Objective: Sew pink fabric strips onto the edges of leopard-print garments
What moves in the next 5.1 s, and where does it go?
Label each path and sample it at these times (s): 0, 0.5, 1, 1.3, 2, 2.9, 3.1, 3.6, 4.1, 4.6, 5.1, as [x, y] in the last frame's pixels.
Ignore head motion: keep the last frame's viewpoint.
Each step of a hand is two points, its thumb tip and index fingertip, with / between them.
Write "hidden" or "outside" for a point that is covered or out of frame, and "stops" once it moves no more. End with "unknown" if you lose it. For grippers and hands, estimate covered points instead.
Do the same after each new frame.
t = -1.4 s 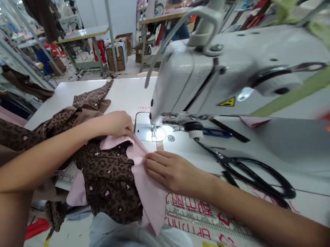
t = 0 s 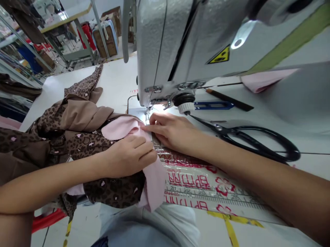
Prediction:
brown leopard-print garment: [80, 141] [83, 140] [83, 140] [79, 139] [78, 140] [77, 134] [82, 127] [85, 131] [86, 123] [88, 120] [83, 122]
pink fabric strip: [152, 167] [142, 167] [143, 167] [127, 156] [131, 161] [138, 160] [143, 155] [144, 160] [147, 153] [147, 148] [147, 147]
left hand: [146, 155]/[147, 156] [139, 147]/[139, 151] [142, 143]/[143, 143] [132, 131]/[130, 130] [135, 141]/[140, 136] [133, 141]/[144, 131] [139, 137]/[148, 127] [136, 142]/[149, 136] [139, 132]/[151, 125] [138, 130]/[152, 123] [141, 134]/[151, 122]
right hand: [152, 130]/[140, 129] [151, 129]/[140, 129] [152, 128]/[143, 128] [145, 132]/[136, 129] [143, 133]/[140, 135] [154, 139]/[145, 135] [159, 133]/[149, 129] [160, 133]/[151, 128] [165, 130]/[153, 123] [165, 129]/[155, 123] [166, 130]/[155, 124]

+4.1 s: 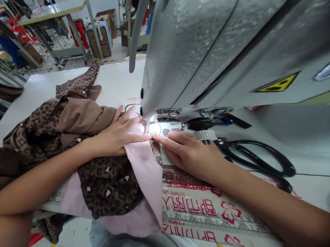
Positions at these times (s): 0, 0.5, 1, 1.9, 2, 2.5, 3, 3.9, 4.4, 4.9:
brown leopard-print garment: [75, 136] [78, 132] [72, 135] [80, 141] [81, 140] [79, 142] [80, 141] [82, 137] [82, 135] [79, 139]
pink fabric strip: [146, 172] [146, 166] [147, 165] [144, 171] [144, 171] [140, 169] [147, 171] [140, 160] [131, 153] [133, 157]
left hand: [138, 146]/[150, 138] [137, 144]/[152, 137] [139, 149]/[151, 136] [146, 159]/[152, 154] [146, 161]/[151, 156] [141, 149]/[145, 148] [146, 157]/[148, 155] [144, 150]/[149, 141] [134, 142]/[139, 134] [137, 143]/[138, 136]
right hand: [166, 146]/[152, 136] [167, 145]/[155, 136] [168, 147]/[155, 138] [156, 176]/[150, 174] [158, 177]/[150, 172] [165, 147]/[153, 141] [169, 148]/[153, 143] [166, 149]/[152, 141] [163, 150]/[153, 147] [160, 170]/[152, 170]

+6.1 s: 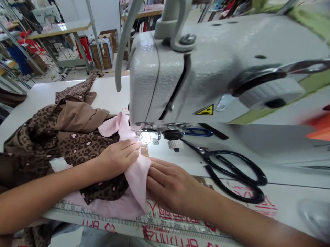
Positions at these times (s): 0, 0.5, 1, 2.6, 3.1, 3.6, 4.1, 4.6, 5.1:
brown leopard-print garment: [77, 143] [74, 151] [70, 151] [30, 150] outside [59, 153] [63, 150] [67, 140] [69, 149]
pink fabric strip: [138, 172] [140, 159] [140, 159] [92, 147] [75, 159] [139, 175] [137, 167] [129, 167] [137, 176]
left hand: [140, 155]/[142, 151] [112, 186]/[114, 182] [93, 198]/[98, 191] [45, 149]/[44, 160] [42, 174]/[37, 187] [94, 147]/[103, 143] [98, 169]/[92, 168] [128, 162]/[124, 162] [135, 171]/[142, 166]

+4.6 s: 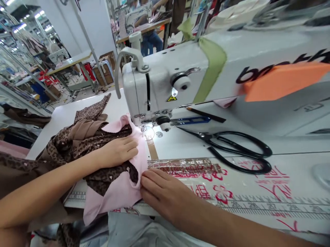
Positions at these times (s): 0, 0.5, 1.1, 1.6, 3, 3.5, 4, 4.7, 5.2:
brown leopard-print garment: [88, 141] [90, 147] [94, 145] [95, 143] [96, 147] [96, 149] [99, 145] stops
pink fabric strip: [139, 161] [146, 166] [141, 163] [142, 164] [140, 172] [147, 175] [146, 177] [139, 156] [139, 154]
left hand: [137, 153]/[133, 155] [143, 160]/[149, 156] [142, 149]/[147, 140] [141, 152]/[149, 147] [141, 158]/[150, 154] [146, 162]/[151, 156] [145, 161]/[153, 160] [146, 175]/[149, 172] [144, 172]/[147, 170]
right hand: [146, 195]/[141, 192] [161, 196]/[154, 196] [159, 158]/[157, 160] [161, 157]/[152, 154] [160, 166]/[151, 166] [160, 152]/[149, 147] [157, 149]/[147, 143] stops

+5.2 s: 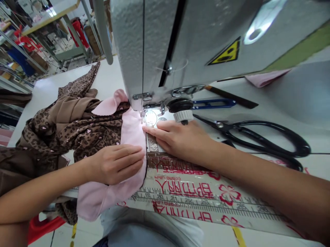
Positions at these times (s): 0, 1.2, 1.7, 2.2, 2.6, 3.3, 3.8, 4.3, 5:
brown leopard-print garment: [80, 134] [79, 130] [81, 130] [80, 129] [82, 129] [76, 127] [66, 135] [53, 137] [41, 141]
pink fabric strip: [133, 143] [134, 160] [133, 162] [134, 163] [134, 162] [132, 153] [114, 141] [103, 137] [91, 138]
left hand: [137, 169]/[142, 164] [141, 151]/[147, 147] [135, 152]/[145, 145] [139, 155]/[149, 147] [136, 155]/[147, 148] [128, 153]/[143, 147] [96, 149]/[96, 160] [89, 146]/[88, 156] [86, 144]/[84, 146]

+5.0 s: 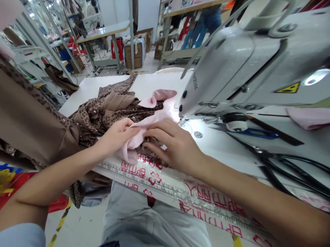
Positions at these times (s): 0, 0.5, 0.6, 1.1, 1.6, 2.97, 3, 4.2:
brown leopard-print garment: [108, 115] [105, 117] [104, 117] [100, 120] [104, 119] [118, 119] [116, 121] [125, 124]
pink fabric strip: [147, 124] [144, 130] [141, 130] [139, 138] [156, 139] [173, 144] [171, 149] [175, 153]
left hand: [142, 128]/[135, 130] [137, 134]/[140, 131] [134, 130]/[137, 127] [134, 137]/[137, 134] [149, 135]/[151, 131] [128, 134]/[123, 138] [128, 142]/[117, 148] [168, 146]/[171, 149]
right hand: [146, 141]/[144, 137] [145, 142]/[144, 143] [144, 142]/[142, 143] [144, 148]/[146, 153] [162, 163]/[162, 170] [197, 160]/[200, 172] [194, 165]/[195, 177] [198, 149]/[185, 144]

